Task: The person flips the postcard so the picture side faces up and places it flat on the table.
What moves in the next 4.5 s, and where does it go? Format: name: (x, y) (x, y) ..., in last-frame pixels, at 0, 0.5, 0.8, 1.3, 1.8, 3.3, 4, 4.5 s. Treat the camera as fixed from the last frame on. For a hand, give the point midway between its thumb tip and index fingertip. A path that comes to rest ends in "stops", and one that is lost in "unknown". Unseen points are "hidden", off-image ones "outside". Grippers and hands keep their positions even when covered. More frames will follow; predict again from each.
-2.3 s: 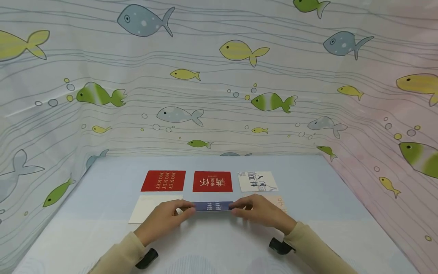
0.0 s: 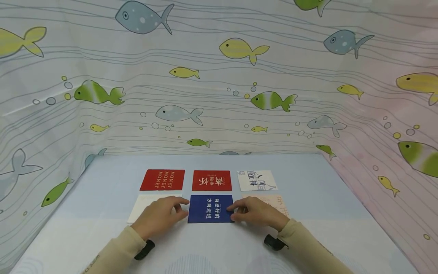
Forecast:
left hand: (182, 210) (141, 201) (137, 204) (138, 206) (138, 206) (133, 200) stops
right hand: (225, 216) (222, 209) (215, 204) (202, 202) (183, 200) (171, 205) (171, 204) (172, 201)

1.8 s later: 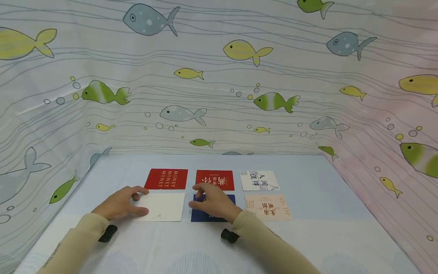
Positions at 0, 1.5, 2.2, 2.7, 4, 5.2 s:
white postcard with four blue circles: (158, 207) (159, 206) (157, 206) (158, 206) (157, 199) (156, 216)
left hand: (143, 203) (137, 198) (136, 201) (138, 199) (133, 191) (128, 227)
right hand: (187, 198) (175, 203) (174, 203) (175, 199) (170, 192) (168, 229)

